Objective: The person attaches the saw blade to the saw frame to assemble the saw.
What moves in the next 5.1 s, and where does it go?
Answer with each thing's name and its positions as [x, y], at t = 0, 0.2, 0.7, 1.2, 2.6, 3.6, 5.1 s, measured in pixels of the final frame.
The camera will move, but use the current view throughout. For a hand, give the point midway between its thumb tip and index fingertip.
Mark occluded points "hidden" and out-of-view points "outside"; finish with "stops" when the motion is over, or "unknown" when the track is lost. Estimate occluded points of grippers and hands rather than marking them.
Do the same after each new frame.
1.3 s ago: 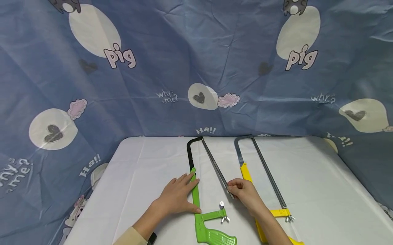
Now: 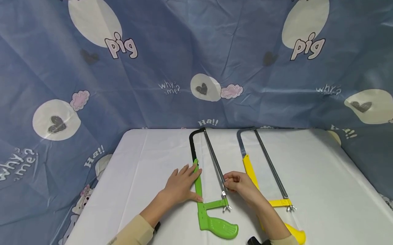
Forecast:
right hand: [219, 181] [219, 182] [218, 184] [217, 184] [224, 208] [221, 212] [224, 208]

